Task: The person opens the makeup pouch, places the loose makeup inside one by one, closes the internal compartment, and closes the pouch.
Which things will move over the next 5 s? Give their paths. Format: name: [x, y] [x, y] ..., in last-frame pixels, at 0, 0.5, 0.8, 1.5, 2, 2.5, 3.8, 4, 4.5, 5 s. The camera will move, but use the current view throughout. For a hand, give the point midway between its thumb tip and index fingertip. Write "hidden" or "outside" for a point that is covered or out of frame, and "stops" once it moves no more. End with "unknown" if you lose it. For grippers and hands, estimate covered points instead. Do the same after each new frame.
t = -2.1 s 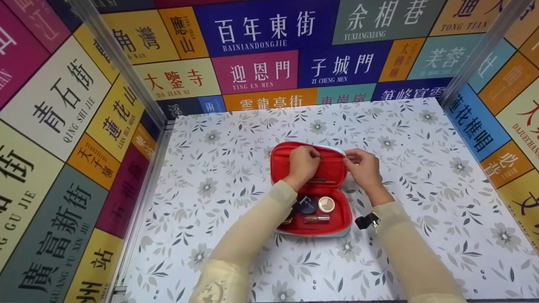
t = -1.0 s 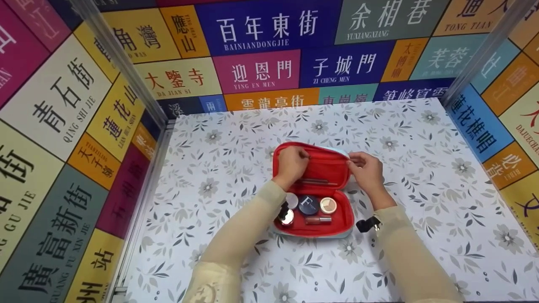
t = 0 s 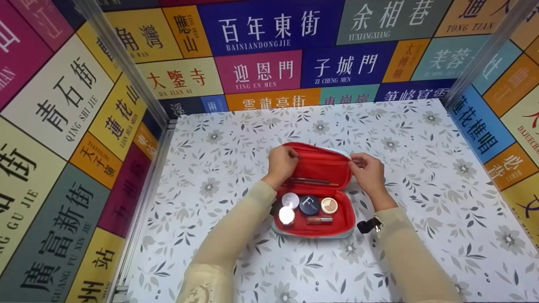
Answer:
light blue makeup pouch with red trim: [313, 191] [313, 191] [313, 191] [313, 190] [313, 191] [313, 191] [313, 207] stops
left hand: [302, 153] [297, 152] [294, 153] [284, 152] [280, 151] [280, 151] [278, 176] [279, 186] [285, 180] [306, 174]
right hand: [354, 156] [354, 155] [354, 155] [353, 155] [354, 155] [353, 155] [357, 177] [355, 185] [354, 184] [337, 174]

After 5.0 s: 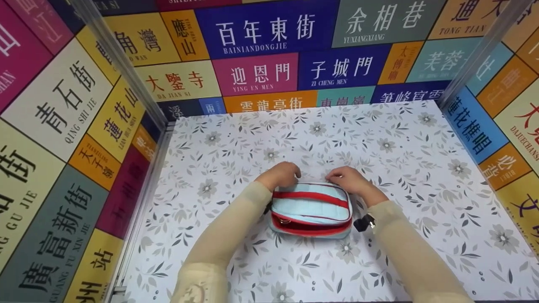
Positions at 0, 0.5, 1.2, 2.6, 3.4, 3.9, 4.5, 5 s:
left hand: [303, 174] [301, 175] [317, 182] [324, 185] [316, 180] [313, 176] stops
right hand: [333, 175] [336, 181] [339, 186] [343, 187] [342, 182] [344, 183] [346, 184] [349, 187]

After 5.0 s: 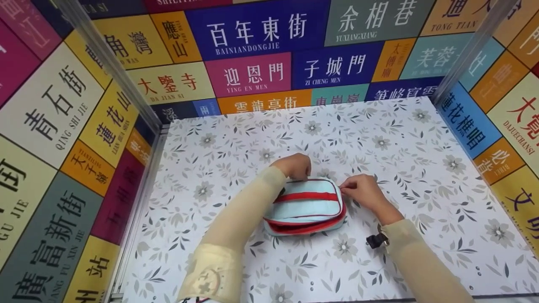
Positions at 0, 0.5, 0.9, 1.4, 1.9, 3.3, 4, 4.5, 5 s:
left hand: [309, 175] [311, 174] [311, 173] [311, 172] [311, 171] [307, 162] stops
right hand: [345, 186] [347, 188] [348, 187] [351, 189] [351, 191] [351, 193] [349, 197] [346, 199] [342, 202]

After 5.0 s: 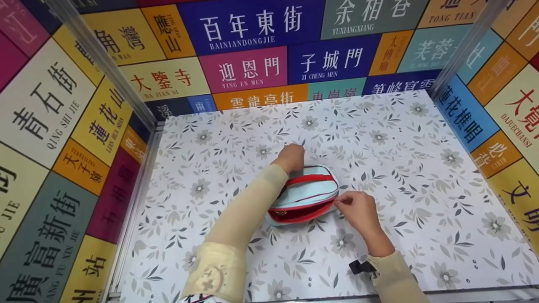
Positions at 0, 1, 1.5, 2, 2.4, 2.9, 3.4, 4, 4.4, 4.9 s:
left hand: [304, 158] [305, 157] [305, 157] [306, 158] [306, 158] [306, 157] [306, 157] [306, 157] [300, 163] [290, 158]
right hand: [340, 198] [333, 202] [331, 203] [328, 205] [324, 206] [315, 209] [304, 211] [303, 214] [329, 179] [326, 158]

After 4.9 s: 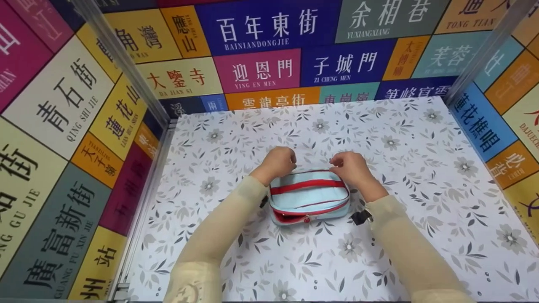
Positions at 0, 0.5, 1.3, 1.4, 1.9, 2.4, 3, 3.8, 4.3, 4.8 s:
left hand: [299, 160] [298, 166] [301, 192] [299, 196] [302, 210] [306, 217] [311, 219] [310, 214] [309, 215] [308, 219]
right hand: [336, 161] [326, 163] [316, 167] [316, 169] [313, 169] stops

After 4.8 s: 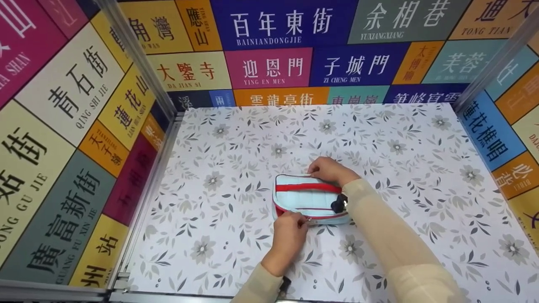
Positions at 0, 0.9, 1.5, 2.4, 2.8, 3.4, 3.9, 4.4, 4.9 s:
left hand: [312, 219] [311, 221] [307, 221] [297, 218] [294, 217] [286, 214] [282, 211] [280, 208] [275, 203]

